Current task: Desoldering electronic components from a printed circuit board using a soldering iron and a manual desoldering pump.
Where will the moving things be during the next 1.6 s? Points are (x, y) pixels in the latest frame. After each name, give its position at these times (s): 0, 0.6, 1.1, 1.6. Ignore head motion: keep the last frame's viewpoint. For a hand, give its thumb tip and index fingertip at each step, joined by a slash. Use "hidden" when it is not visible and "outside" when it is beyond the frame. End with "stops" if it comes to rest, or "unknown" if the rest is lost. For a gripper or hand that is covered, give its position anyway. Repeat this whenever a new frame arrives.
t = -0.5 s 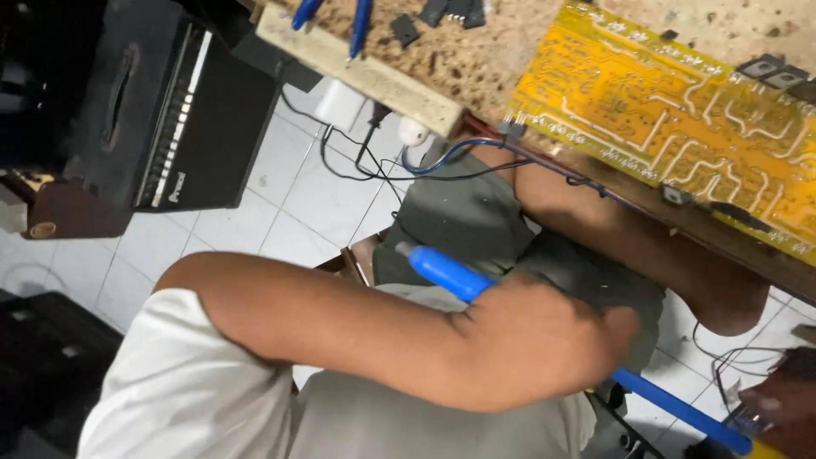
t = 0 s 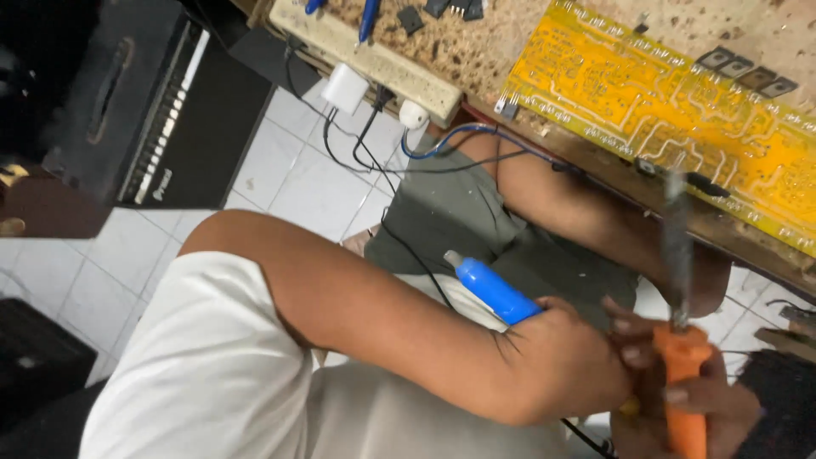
blue desoldering pump: (542, 325) (546, 123) (546, 148) (571, 176)
orange-handled soldering iron: (682, 338) (803, 441) (716, 304) (633, 341)
left hand: (591, 373)/(591, 374) (608, 22)/(557, 82) (578, 49)/(542, 101) (557, 137)/(607, 117)
right hand: (624, 404)/(679, 393) outside/(737, 373) (623, 335)/(688, 373) (605, 413)/(590, 366)

